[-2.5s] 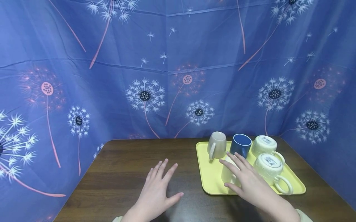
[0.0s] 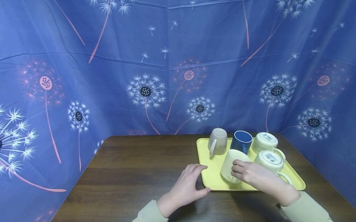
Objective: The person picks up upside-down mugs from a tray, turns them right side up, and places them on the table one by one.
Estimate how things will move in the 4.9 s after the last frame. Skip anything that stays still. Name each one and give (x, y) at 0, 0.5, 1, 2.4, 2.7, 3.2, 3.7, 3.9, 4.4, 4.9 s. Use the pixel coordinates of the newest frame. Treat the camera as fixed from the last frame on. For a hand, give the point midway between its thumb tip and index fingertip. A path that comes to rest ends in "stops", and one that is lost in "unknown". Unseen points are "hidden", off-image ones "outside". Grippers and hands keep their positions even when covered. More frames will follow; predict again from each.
pale yellow mug: (234, 165) (232, 168) (228, 173) (210, 180) (209, 180) (205, 183) (198, 183) (196, 183) (193, 177) (194, 169)
right hand: (240, 174) (241, 167) (235, 166) (221, 167) (220, 168) (218, 174) (214, 181) (212, 184) (208, 184) (207, 182)

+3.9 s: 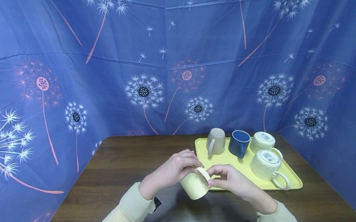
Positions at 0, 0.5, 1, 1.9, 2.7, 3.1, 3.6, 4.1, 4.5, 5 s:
pale yellow mug: (194, 183) (191, 176) (192, 169) (193, 160) (197, 151) (198, 150) (197, 145) (185, 142) (178, 138) (174, 139)
left hand: (204, 171) (201, 166) (203, 162) (196, 156) (204, 159) (203, 158) (196, 157) (185, 153) (180, 149) (175, 148)
right hand: (210, 183) (206, 183) (205, 182) (204, 175) (202, 174) (201, 173) (202, 170) (222, 161) (243, 156) (274, 153)

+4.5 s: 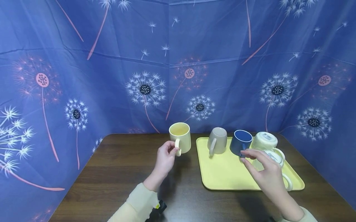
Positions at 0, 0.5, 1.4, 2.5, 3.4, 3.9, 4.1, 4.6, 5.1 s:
pale yellow mug: (180, 138) (176, 138) stops
left hand: (182, 148) (177, 147) (175, 147) (175, 148) (177, 149) (176, 148) (174, 148) stops
right hand: (246, 157) (278, 154) (296, 166) (296, 177) (292, 189) (294, 188) (293, 188) (290, 183) (287, 178)

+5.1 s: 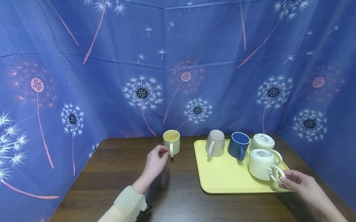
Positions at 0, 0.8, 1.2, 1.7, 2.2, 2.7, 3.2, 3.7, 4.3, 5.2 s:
white embossed mug: (262, 165) (258, 168) (256, 168) (254, 176) (245, 173) (235, 172) (223, 174) (214, 181) (210, 184) (208, 186)
left hand: (170, 153) (173, 156) (174, 156) (177, 156) (181, 153) (189, 155) (197, 158) (206, 163) (212, 170) (210, 170)
right hand: (285, 180) (283, 174) (281, 168) (272, 163) (263, 158) (250, 156) (237, 157) (224, 163) (218, 166) (216, 167)

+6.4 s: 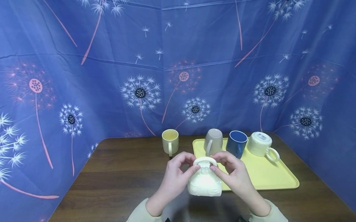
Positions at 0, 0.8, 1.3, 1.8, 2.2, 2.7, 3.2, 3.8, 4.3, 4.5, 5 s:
white embossed mug: (205, 181) (210, 183) (213, 184) (212, 187) (212, 191) (213, 192) (212, 191) (210, 184) (204, 173) (200, 167) (187, 155)
left hand: (202, 166) (202, 166) (203, 170) (202, 174) (204, 180) (204, 184) (203, 188) (200, 185) (192, 182) (189, 179) (178, 170)
right hand: (216, 165) (216, 164) (212, 166) (209, 171) (206, 176) (206, 178) (206, 180) (207, 170) (213, 158) (215, 154) (215, 146)

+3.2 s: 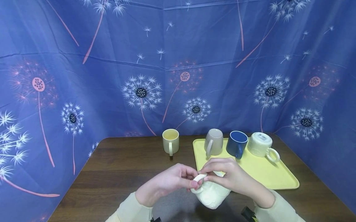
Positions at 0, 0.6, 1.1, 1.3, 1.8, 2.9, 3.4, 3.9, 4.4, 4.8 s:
white embossed mug: (212, 191) (210, 183) (204, 172) (200, 167) (187, 154) (159, 136) (152, 134) (149, 133) (148, 136) (148, 138)
left hand: (203, 187) (200, 185) (192, 181) (189, 178) (178, 170) (158, 152) (153, 148) stops
right hand: (206, 179) (207, 170) (214, 158) (216, 153) (216, 146) (220, 144) (216, 149) (214, 151) stops

